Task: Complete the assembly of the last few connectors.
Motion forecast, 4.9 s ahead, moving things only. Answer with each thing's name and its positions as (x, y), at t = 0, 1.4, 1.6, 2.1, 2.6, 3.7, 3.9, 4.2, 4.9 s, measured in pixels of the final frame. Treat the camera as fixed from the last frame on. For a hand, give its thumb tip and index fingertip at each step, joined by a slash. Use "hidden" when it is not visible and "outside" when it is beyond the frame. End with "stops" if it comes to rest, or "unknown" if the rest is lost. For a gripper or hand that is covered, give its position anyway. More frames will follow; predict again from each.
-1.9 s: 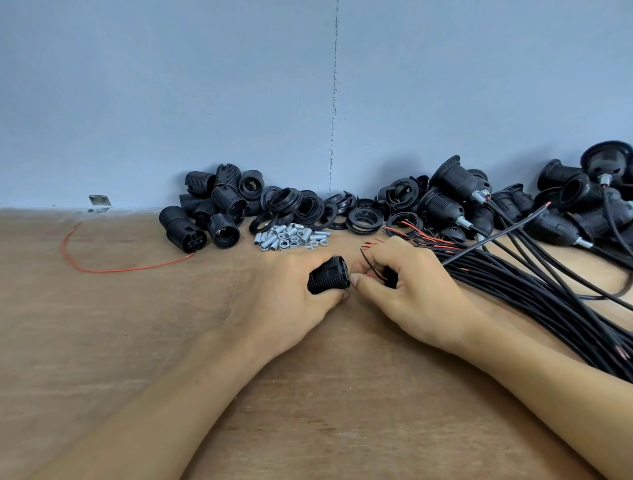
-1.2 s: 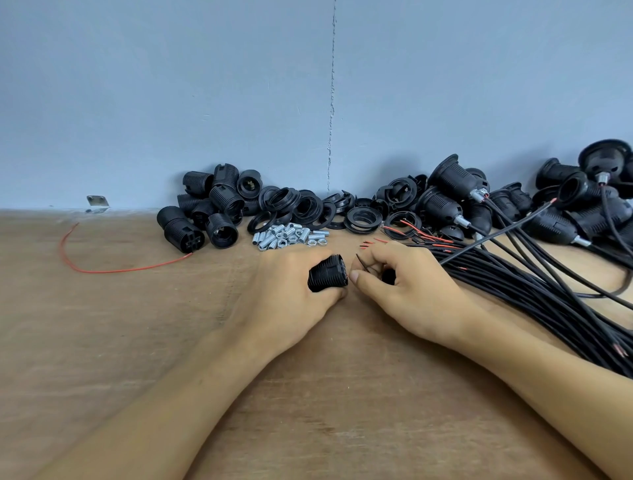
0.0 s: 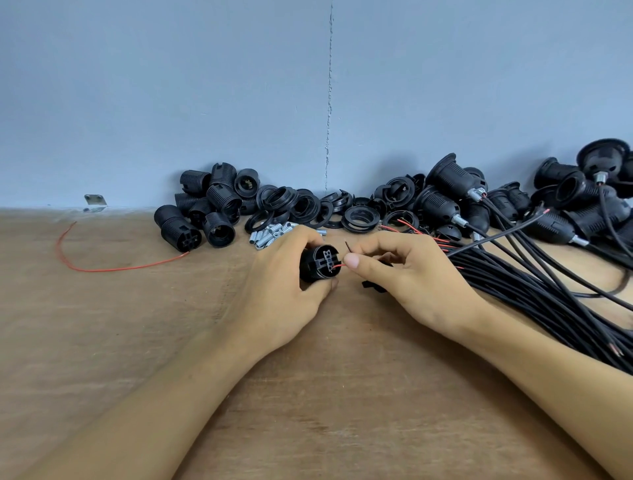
black threaded socket body: (319, 263) (330, 270) (330, 270) (332, 273) (325, 270) (324, 273) (324, 272) (325, 273) (329, 277)
black socket cap with cable: (377, 281) (385, 280) (385, 278) (386, 277) (386, 273) (390, 272) (390, 273) (387, 273) (387, 278)
left hand: (334, 278)/(325, 249) (322, 280)/(344, 254) (315, 280)/(343, 255) (317, 281)/(348, 259) (321, 279)/(342, 257) (338, 283)/(343, 256) (338, 283)/(344, 255) (331, 282)/(344, 255) (328, 285)/(349, 258)
right hand: (346, 258)/(345, 264) (349, 273)/(352, 280) (350, 271)/(352, 279) (353, 276)/(355, 282) (349, 267)/(349, 274) (350, 266)/(347, 270) (352, 265)/(348, 269) (351, 267)/(351, 275) (355, 271)/(355, 279)

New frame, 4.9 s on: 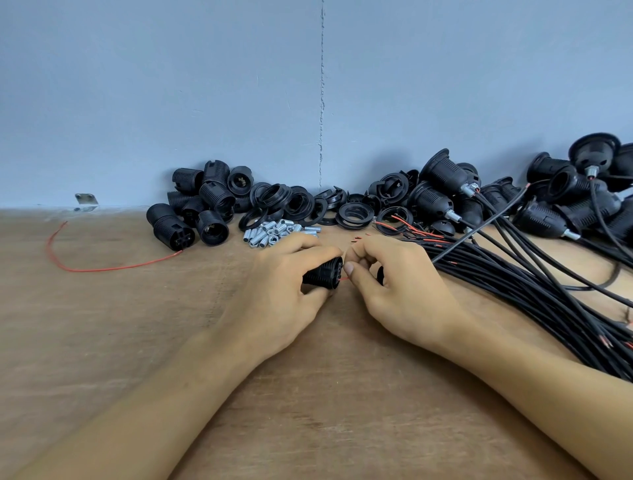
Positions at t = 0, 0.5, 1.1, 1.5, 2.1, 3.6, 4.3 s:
black threaded socket body: (323, 273) (324, 271) (304, 251) (321, 259) (316, 261) (319, 263) (314, 256)
black socket cap with cable: (381, 274) (382, 269) (373, 255) (356, 258) (347, 264) (340, 262) (337, 262)
left hand: (322, 282)/(342, 255) (326, 280)/(343, 262) (324, 263)/(311, 234) (341, 270)/(334, 245) (331, 278)/(331, 252) (319, 230)/(315, 264) (321, 234)/(315, 260)
right hand: (349, 268)/(349, 275) (346, 263)/(343, 271) (356, 275)/(363, 239) (345, 277)/(332, 233) (346, 281)/(325, 241) (334, 275)/(317, 249) (327, 275)/(321, 250)

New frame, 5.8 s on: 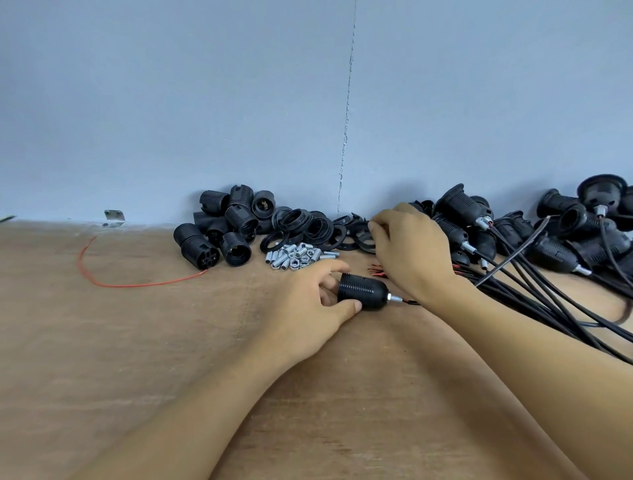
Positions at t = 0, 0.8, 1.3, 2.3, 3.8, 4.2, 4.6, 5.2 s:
black threaded socket body: (356, 290) (355, 294) (349, 278) (356, 257) (357, 265) (358, 269) (363, 273) (366, 283)
black socket cap with cable: (379, 295) (378, 297) (372, 284) (380, 269) (381, 273) (382, 273) (387, 278) (387, 290)
black plastic shade ring: (370, 236) (314, 265) (330, 271) (339, 251) (340, 260) (338, 265) (346, 270) (348, 276)
left hand: (356, 302)/(352, 263) (321, 258)/(325, 272) (333, 258)/(325, 269) (344, 264)/(359, 238) (341, 262)/(349, 267) (341, 265)/(343, 272) (346, 277)/(342, 249) (352, 288)/(357, 255)
right hand: (375, 218)/(372, 224) (358, 314)/(343, 281) (354, 299)/(350, 263) (371, 262)/(362, 262) (376, 265)/(368, 261) (374, 268)/(367, 262) (368, 285)/(369, 268) (378, 268)/(389, 283)

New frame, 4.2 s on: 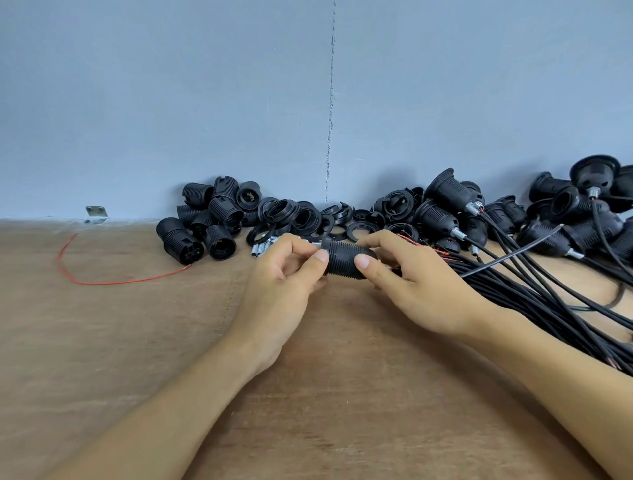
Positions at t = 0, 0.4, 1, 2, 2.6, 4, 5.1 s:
black threaded socket body: (343, 258) (349, 263) (351, 272) (348, 270) (351, 273) (344, 270) (368, 220)
black socket cap with cable: (367, 262) (372, 267) (373, 280) (371, 273) (373, 277) (365, 275) (393, 226)
black plastic shade ring: (322, 255) (331, 260) (334, 266) (330, 268) (332, 270) (328, 268) (351, 216)
left hand: (325, 255)/(327, 262) (330, 266)/(326, 239) (337, 279)/(341, 244) (331, 273)/(335, 244) (332, 273)/(336, 245) (329, 269)/(333, 245) (332, 270)/(324, 247)
right hand: (359, 257)/(352, 251) (353, 274)/(354, 257) (362, 257)/(376, 273) (349, 276)/(349, 216) (344, 283)/(348, 218) (347, 275)/(350, 213) (376, 231)/(379, 199)

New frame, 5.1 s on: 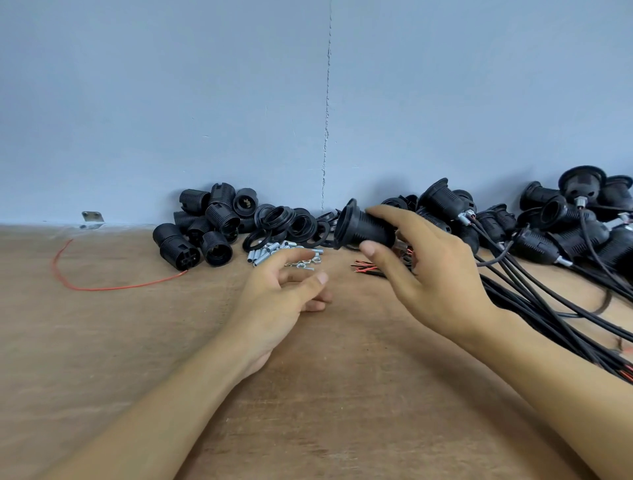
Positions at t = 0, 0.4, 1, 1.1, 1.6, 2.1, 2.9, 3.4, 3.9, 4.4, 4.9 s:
black threaded socket body: (362, 228) (347, 247) (408, 167) (430, 159) (440, 172) (449, 184) stops
black socket cap with cable: (387, 235) (371, 252) (426, 179) (446, 170) (455, 181) (462, 191) stops
black plastic shade ring: (346, 224) (333, 245) (398, 162) (420, 153) (433, 166) (444, 178) stops
black socket cap: hidden hidden hidden hidden hidden hidden hidden (348, 220) (325, 258) (295, 311) (295, 311)
small metal nut: hidden hidden hidden hidden hidden hidden hidden hidden hidden (304, 272) (316, 281)
left hand: (327, 276)/(320, 254) (326, 285)/(329, 267) (332, 291)/(340, 284) (331, 291)/(340, 284) (331, 293)/(342, 288) (334, 292)/(344, 287) (328, 287)/(337, 282) (317, 278)/(327, 272) (308, 273)/(313, 272) (271, 262)/(285, 255) (302, 271)/(318, 263)
right hand: (369, 239)/(373, 208) (351, 260)/(353, 228) (408, 172)/(421, 154) (436, 167)/(447, 149) (471, 183)/(479, 182) (364, 226)/(361, 216) (366, 235)/(372, 229) (356, 222)/(343, 210) (319, 267)/(312, 265) (305, 269)/(303, 267) (328, 264)/(313, 259)

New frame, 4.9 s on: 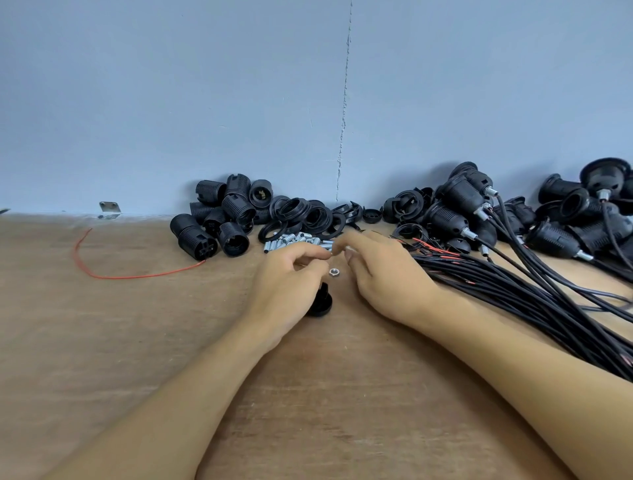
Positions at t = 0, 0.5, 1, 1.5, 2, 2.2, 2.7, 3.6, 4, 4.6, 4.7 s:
small metal nut: (334, 272) (327, 257) (328, 254) (329, 255) (330, 253) (331, 252) (334, 258) stops
threaded metal tube: hidden (348, 255) (346, 247) (340, 257) (340, 253) (340, 252) (345, 259) (337, 261) stops
left hand: (320, 262)/(336, 254) (323, 250)/(342, 257) (321, 248)/(334, 252) (328, 252)/(331, 250) (329, 247)/(334, 238) (329, 250)/(332, 240) (336, 262)/(337, 245) (333, 265)/(335, 250) stops
right hand: (346, 256)/(330, 251) (334, 261)/(328, 254) (344, 252)/(333, 232) (337, 262)/(344, 254) (340, 259)/(339, 250) (341, 259)/(337, 250) (349, 233)/(345, 273) (343, 244)/(346, 275) (346, 242)/(348, 267) (346, 246)/(344, 268) (348, 240)/(342, 262)

